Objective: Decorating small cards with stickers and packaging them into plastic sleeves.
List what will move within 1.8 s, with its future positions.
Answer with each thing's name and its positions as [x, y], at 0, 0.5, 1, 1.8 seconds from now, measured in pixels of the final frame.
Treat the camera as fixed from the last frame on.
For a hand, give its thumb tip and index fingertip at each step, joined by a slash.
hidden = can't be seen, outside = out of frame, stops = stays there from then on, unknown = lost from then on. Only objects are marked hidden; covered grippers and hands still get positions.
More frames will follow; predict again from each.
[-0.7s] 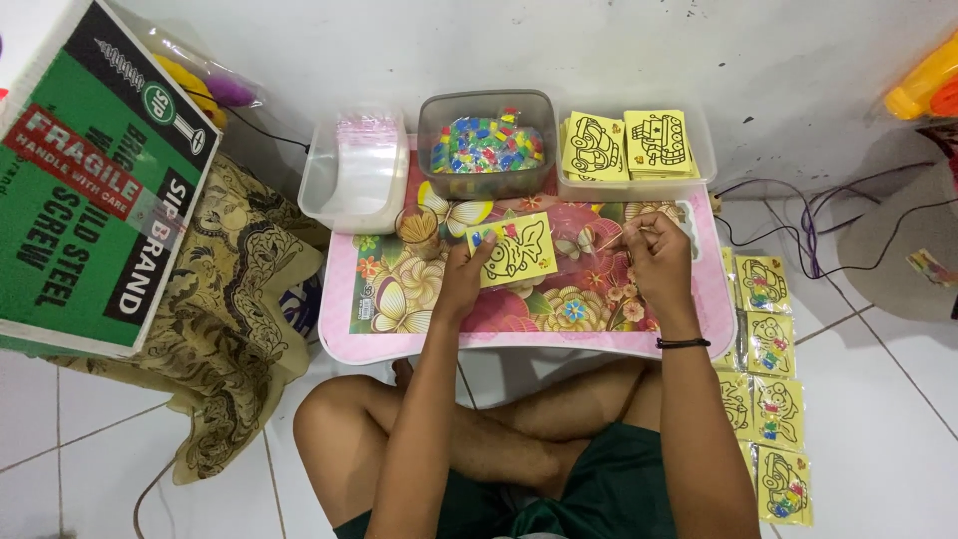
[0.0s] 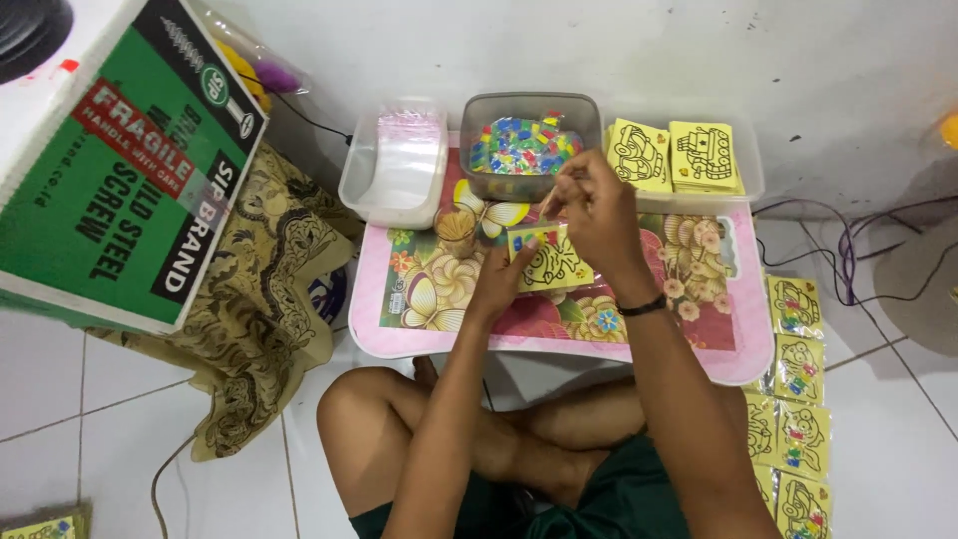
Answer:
thin wooden stick: [552, 201] [553, 193] [633, 241] [605, 248]
right hand: [559, 174]/[555, 177] [572, 171]/[567, 174] [656, 234]/[658, 229] [588, 258]/[595, 244]

